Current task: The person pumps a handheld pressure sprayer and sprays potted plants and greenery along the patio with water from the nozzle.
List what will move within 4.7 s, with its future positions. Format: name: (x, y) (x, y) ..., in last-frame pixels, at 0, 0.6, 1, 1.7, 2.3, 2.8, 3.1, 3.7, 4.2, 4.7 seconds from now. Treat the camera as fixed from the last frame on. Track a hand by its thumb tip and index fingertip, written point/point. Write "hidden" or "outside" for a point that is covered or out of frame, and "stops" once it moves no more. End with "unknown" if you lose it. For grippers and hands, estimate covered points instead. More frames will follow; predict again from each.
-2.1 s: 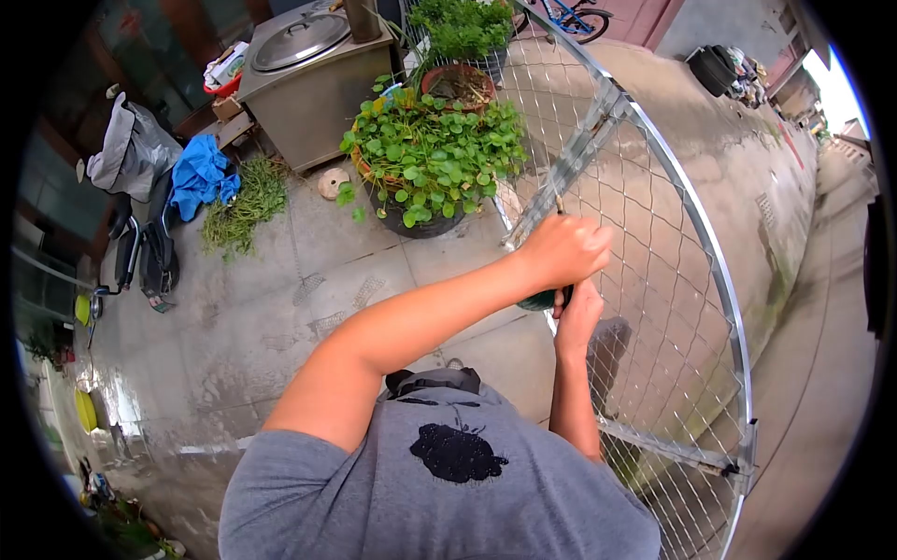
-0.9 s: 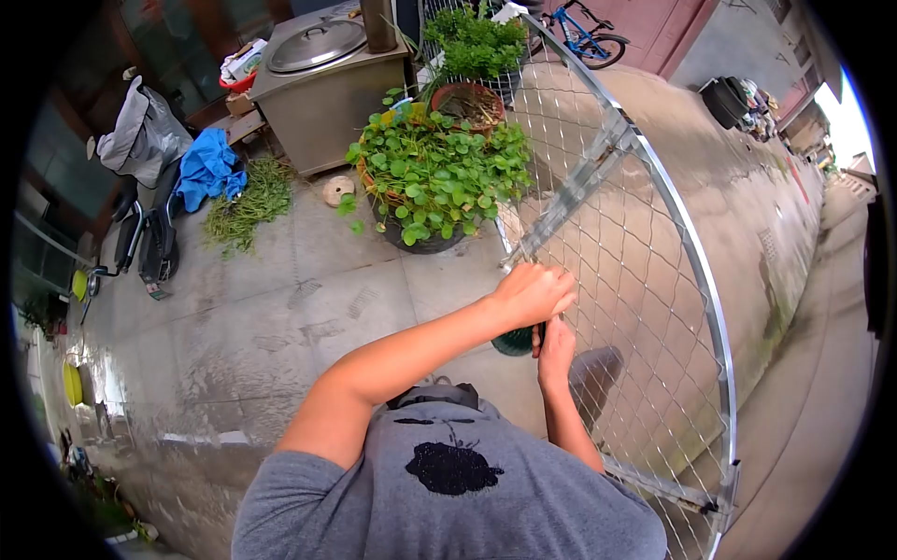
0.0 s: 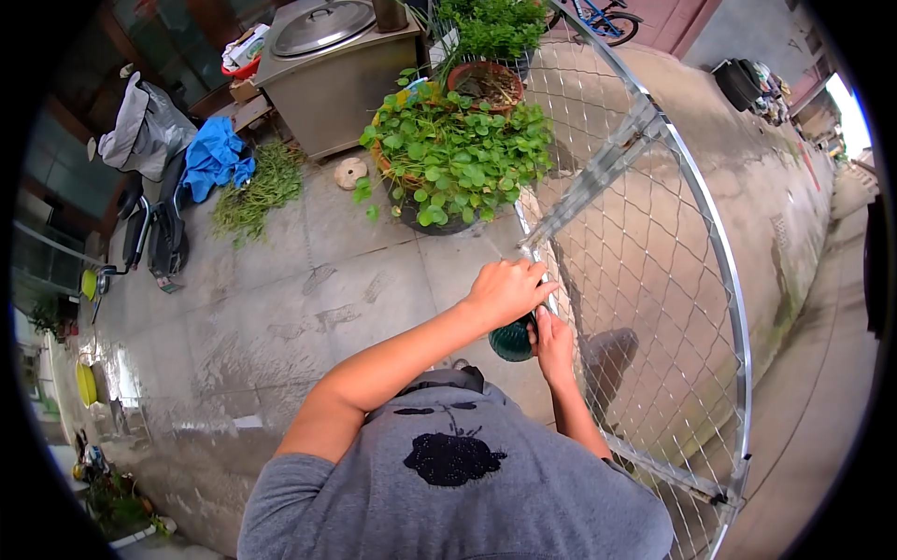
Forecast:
dark green pump pressure sprayer: (514, 337) (537, 358) (550, 376) (530, 383) (527, 379) (524, 379) (518, 382) (514, 380) (511, 379) (522, 380)
left hand: (553, 288)/(531, 279) (572, 320)/(561, 304) (588, 343)/(585, 328) (574, 338)/(569, 330) (573, 347)/(560, 330) (567, 349)/(549, 333) (561, 350)/(543, 334) (555, 346)/(539, 331) (552, 339)/(539, 326) (565, 339)/(554, 327)
right hand: (542, 308)/(529, 331) (565, 329)/(550, 350) (583, 350)/(564, 367) (576, 347)/(557, 362) (562, 352)/(544, 369) (554, 355)/(538, 372) (549, 356)/(532, 373) (546, 354)/(529, 371) (540, 352)/(525, 371) (549, 355)/(534, 375)

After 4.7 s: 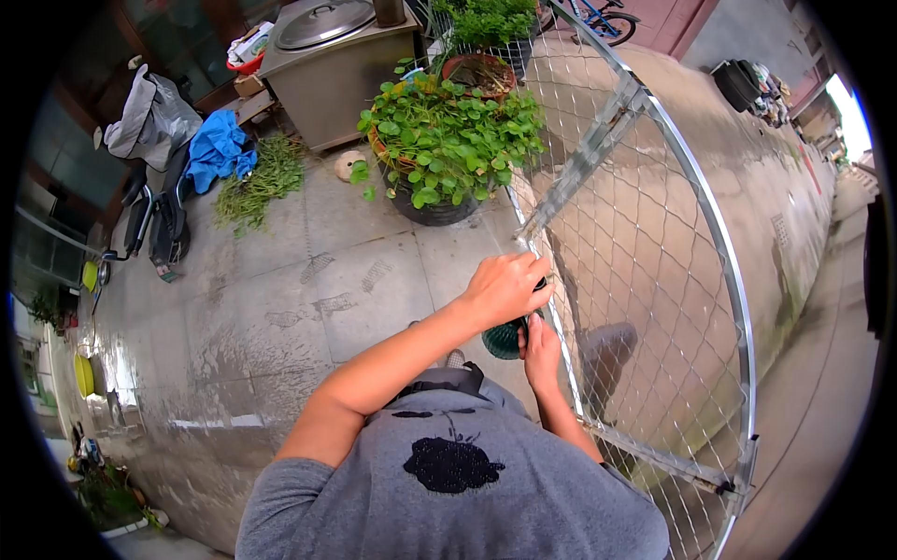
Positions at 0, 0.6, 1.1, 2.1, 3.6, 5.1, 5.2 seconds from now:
dark green pump pressure sprayer: (506, 336) (504, 320) (533, 333) (516, 330) (514, 322) (510, 320) (505, 332)
left hand: (548, 288)/(536, 275) (544, 256)/(532, 248) (589, 275)/(576, 272) (574, 282)/(564, 278) (561, 259)/(550, 258) (513, 276)/(502, 279) (514, 290)/(505, 291)
right hand: (535, 314)/(520, 336) (530, 294)/(518, 317) (560, 316)/(545, 338) (552, 310)/(535, 328) (538, 312)/(526, 333) (516, 315)/(510, 334) (516, 316)/(511, 335)

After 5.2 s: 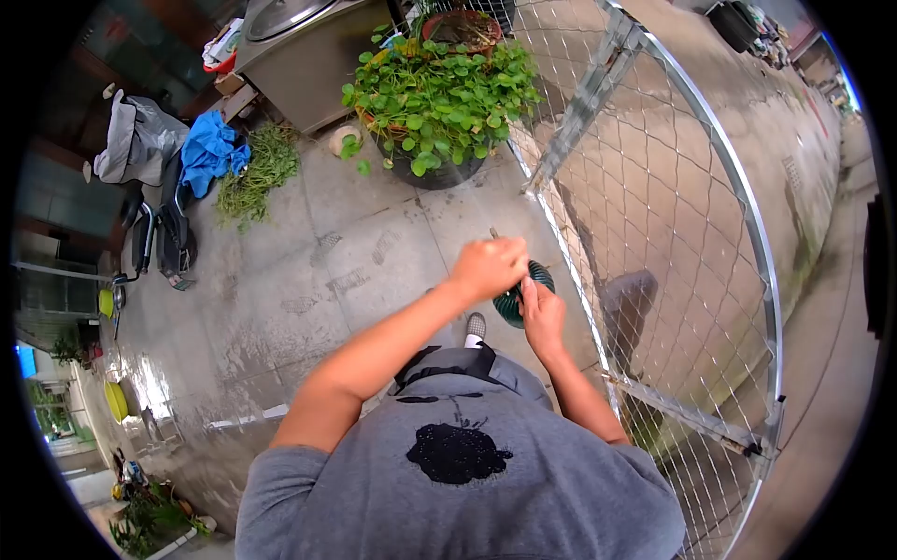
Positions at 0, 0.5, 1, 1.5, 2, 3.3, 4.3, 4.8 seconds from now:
dark green pump pressure sprayer: (516, 298) (523, 282) (519, 279) (534, 290) (547, 312) (541, 286) (525, 295) (515, 288)
left hand: (521, 253)/(511, 255) (552, 216)/(538, 218) (550, 216)/(537, 218) (548, 242)/(538, 241) (591, 271)/(580, 264) (592, 242)/(591, 212) (549, 247)/(539, 232) (531, 249)/(524, 226)
right hand: (527, 280)/(524, 300) (536, 270)/(529, 292) (534, 265)/(527, 286) (545, 270)/(540, 289) (579, 292)/(560, 310) (575, 253)/(552, 272) (546, 266)/(537, 290) (530, 264)/(525, 285)

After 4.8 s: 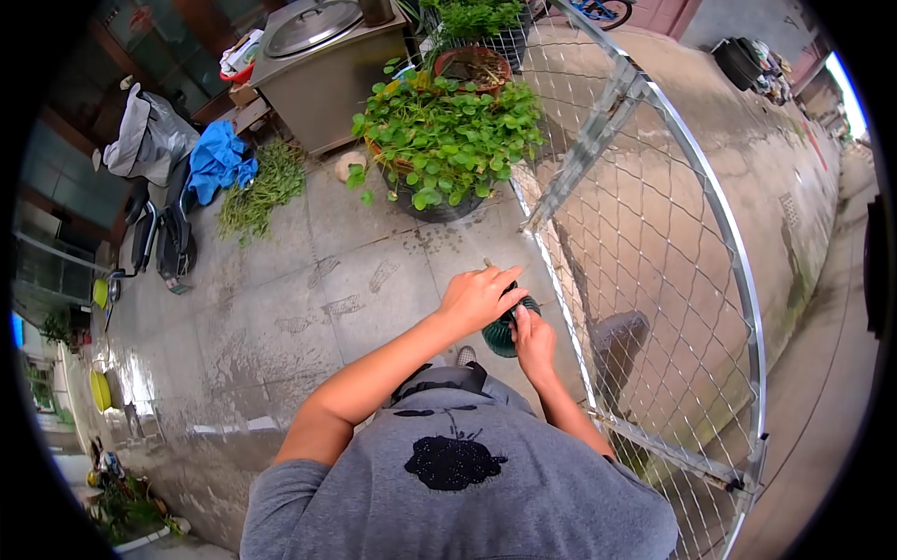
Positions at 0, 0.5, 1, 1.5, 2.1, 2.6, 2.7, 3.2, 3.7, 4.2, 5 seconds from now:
dark green pump pressure sprayer: (505, 329) (518, 334) (502, 349) (495, 346) (483, 355) (491, 352) (494, 350) (493, 343) (499, 341) (516, 346) (531, 340)
left hand: (522, 294)/(516, 272) (534, 300)/(540, 279) (518, 314)/(520, 294) (513, 313)/(512, 290) (505, 311)/(500, 292) (513, 313)/(515, 288) (515, 315)/(519, 290) (510, 311)/(512, 287) (518, 309)/(522, 285) (542, 312)/(553, 290) (559, 301)/(578, 283)
right hand: (521, 307)/(514, 327) (539, 309)/(530, 328) (523, 323)/(515, 343) (517, 320)/(507, 338) (513, 316)/(502, 337) (520, 318)/(506, 338) (523, 320)/(510, 339) (517, 317)/(506, 338) (524, 315)/(510, 335) (547, 320)/(530, 337) (568, 312)/(549, 329)

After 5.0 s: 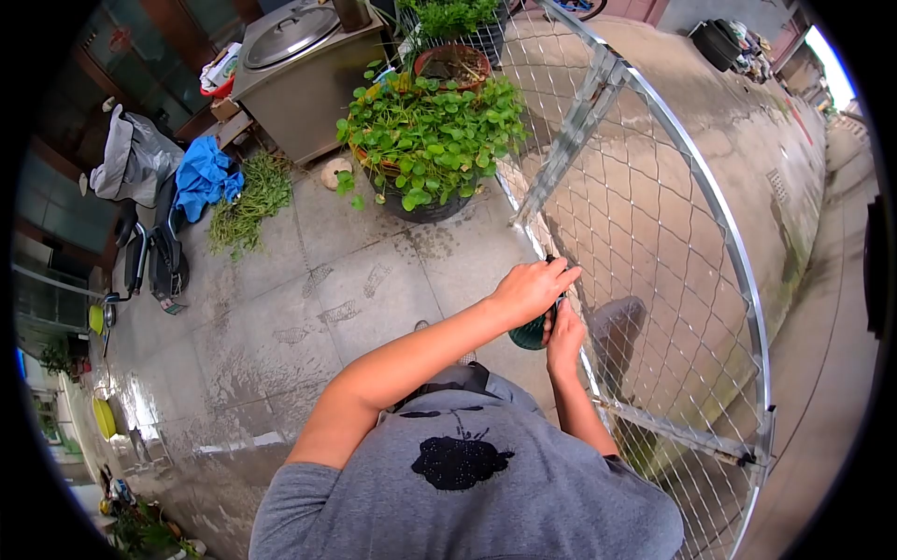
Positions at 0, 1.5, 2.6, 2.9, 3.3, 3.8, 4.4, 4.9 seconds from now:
dark green pump pressure sprayer: (531, 330) (378, 283) (383, 229) (381, 212) (359, 231) (350, 244) (349, 246) (349, 252)
left hand: (557, 289)/(574, 270) (389, 241)/(394, 222) (401, 186)/(390, 189) (396, 147)/(383, 150) (384, 182)/(371, 186) (377, 207)/(364, 208) (378, 210)/(365, 211) (373, 215)/(358, 215)
right hand: (566, 300)/(548, 318) (411, 256)/(403, 280) (401, 217)/(403, 237) (411, 223)/(411, 242) (388, 228)/(387, 246) (373, 234)/(372, 254) (374, 237)/(372, 259) (370, 245)/(370, 266)

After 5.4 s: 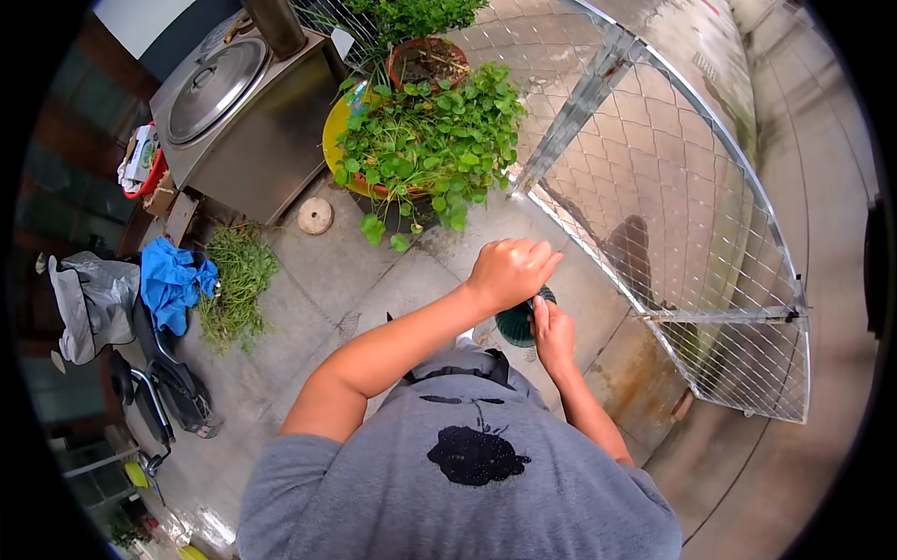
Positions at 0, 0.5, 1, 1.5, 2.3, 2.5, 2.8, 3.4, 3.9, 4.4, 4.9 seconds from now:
dark green pump pressure sprayer: (520, 318) (515, 325) (486, 355) (522, 367) (500, 352) (486, 353) (465, 375) (437, 375) (403, 376) (375, 382) (366, 377)
left hand: (557, 258)/(536, 264) (570, 261)/(544, 265) (537, 309)/(514, 309) (568, 327)/(552, 306) (496, 362)/(494, 357) (487, 365)/(478, 360) (466, 384)/(465, 381) (425, 387)/(429, 390) (394, 379)/(400, 381) (366, 384)/(371, 392) (361, 361)/(365, 368)
right hand: (536, 302)/(533, 321) (540, 308)/(535, 328) (519, 325)/(505, 347) (555, 343)/(543, 363) (516, 339)/(499, 355) (490, 354)/(472, 366) (468, 377)/(450, 384) (433, 390)/(426, 387) (402, 384)/(402, 387) (373, 374)/(376, 354) (337, 339)/(334, 315)

